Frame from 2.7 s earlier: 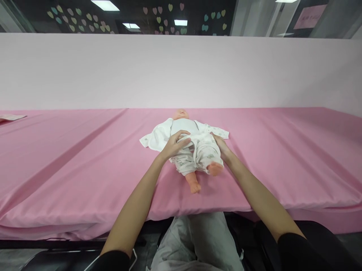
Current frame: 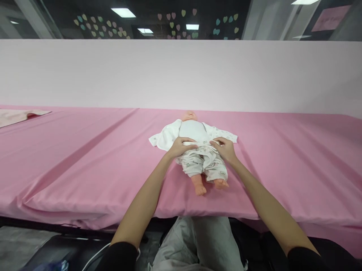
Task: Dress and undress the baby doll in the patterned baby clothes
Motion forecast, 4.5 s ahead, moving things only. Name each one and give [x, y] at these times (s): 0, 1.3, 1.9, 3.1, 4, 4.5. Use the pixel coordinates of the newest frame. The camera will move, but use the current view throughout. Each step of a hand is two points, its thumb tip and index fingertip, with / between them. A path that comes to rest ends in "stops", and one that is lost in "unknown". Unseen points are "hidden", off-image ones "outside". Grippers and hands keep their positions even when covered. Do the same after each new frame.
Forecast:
white patterned baby pants: [204, 160] [203, 159] [202, 157] [198, 154] [199, 149] [195, 153]
left hand: [197, 147]/[196, 144] [191, 142]/[188, 144] [184, 137]/[176, 144] [180, 135]/[179, 139] [182, 130]/[179, 138] [178, 133]/[177, 137]
right hand: [211, 141]/[211, 142] [212, 141]/[215, 144] [210, 143]/[212, 145] [209, 138]/[212, 140] [215, 131]/[215, 137] [208, 132]/[207, 135]

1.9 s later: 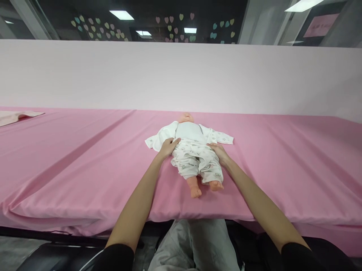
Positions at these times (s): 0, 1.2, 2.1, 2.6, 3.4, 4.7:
white patterned baby pants: [197, 160] [193, 156] [193, 152] [189, 155] stops
white patterned baby shirt: [181, 133] [181, 133] [181, 133] [181, 133] [186, 128] [188, 128]
left hand: [181, 139]/[173, 146] [177, 137]/[176, 141] [179, 132]/[176, 140] [175, 135]/[174, 139] [174, 130]/[174, 133] [163, 122]/[164, 120]
right hand: [207, 145]/[209, 147] [206, 139]/[209, 142] [212, 132]/[212, 139] [205, 134]/[203, 137] [205, 130]/[204, 132] unknown

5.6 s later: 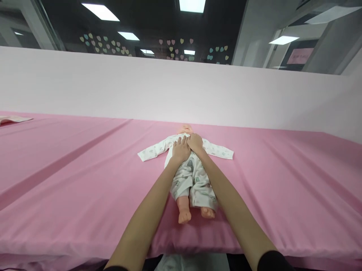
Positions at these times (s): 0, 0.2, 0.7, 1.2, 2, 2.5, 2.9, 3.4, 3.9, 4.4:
left hand: [191, 147]/[189, 139] [190, 145]/[188, 139] [190, 135]/[189, 132] [186, 137]/[189, 131] [185, 136]/[188, 136] [184, 136]/[186, 136] [184, 136]/[182, 130] [184, 138]/[185, 132] [184, 137]/[185, 132] [183, 135]/[182, 131]
right hand: [189, 138]/[189, 139] [190, 136]/[190, 137] [196, 136]/[196, 136] [191, 136]/[189, 135] [192, 135]/[190, 134] [190, 135]/[187, 134] [188, 135]/[185, 135] [189, 135]/[186, 134] [189, 136]/[186, 133] [188, 136]/[189, 131]

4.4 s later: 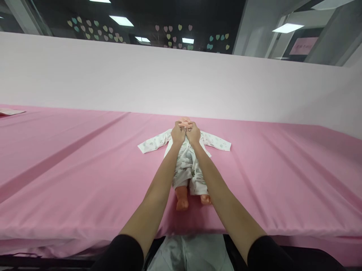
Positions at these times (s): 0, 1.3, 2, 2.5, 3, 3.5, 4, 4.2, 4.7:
left hand: [182, 127]/[181, 123] [182, 130]/[183, 125] [182, 130]/[182, 126] [183, 130]/[183, 128] [182, 130]/[181, 129] [182, 130]/[183, 129] [182, 131]/[184, 129] [183, 133]/[185, 128] [189, 134]/[189, 135]
right hand: [187, 128]/[188, 123] [186, 131]/[185, 127] [187, 130]/[186, 128] [187, 131]/[185, 127] [187, 128]/[185, 129] [187, 129]/[185, 131] [187, 130]/[185, 132] [186, 133]/[186, 131] [193, 133]/[189, 134]

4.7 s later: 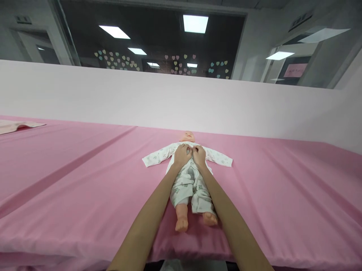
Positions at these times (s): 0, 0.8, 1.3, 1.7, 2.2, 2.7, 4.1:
left hand: [191, 149]/[192, 150] [188, 150]/[190, 149] [189, 150]/[190, 148] [186, 148]/[188, 146] [188, 149]/[187, 145] [189, 150]/[187, 147] [193, 159]/[194, 158]
right hand: [195, 148]/[191, 149] [193, 150]/[191, 148] [194, 146]/[192, 145] [191, 149]/[189, 145] [191, 150]/[193, 147] [191, 149]/[192, 148] [197, 159]/[194, 157]

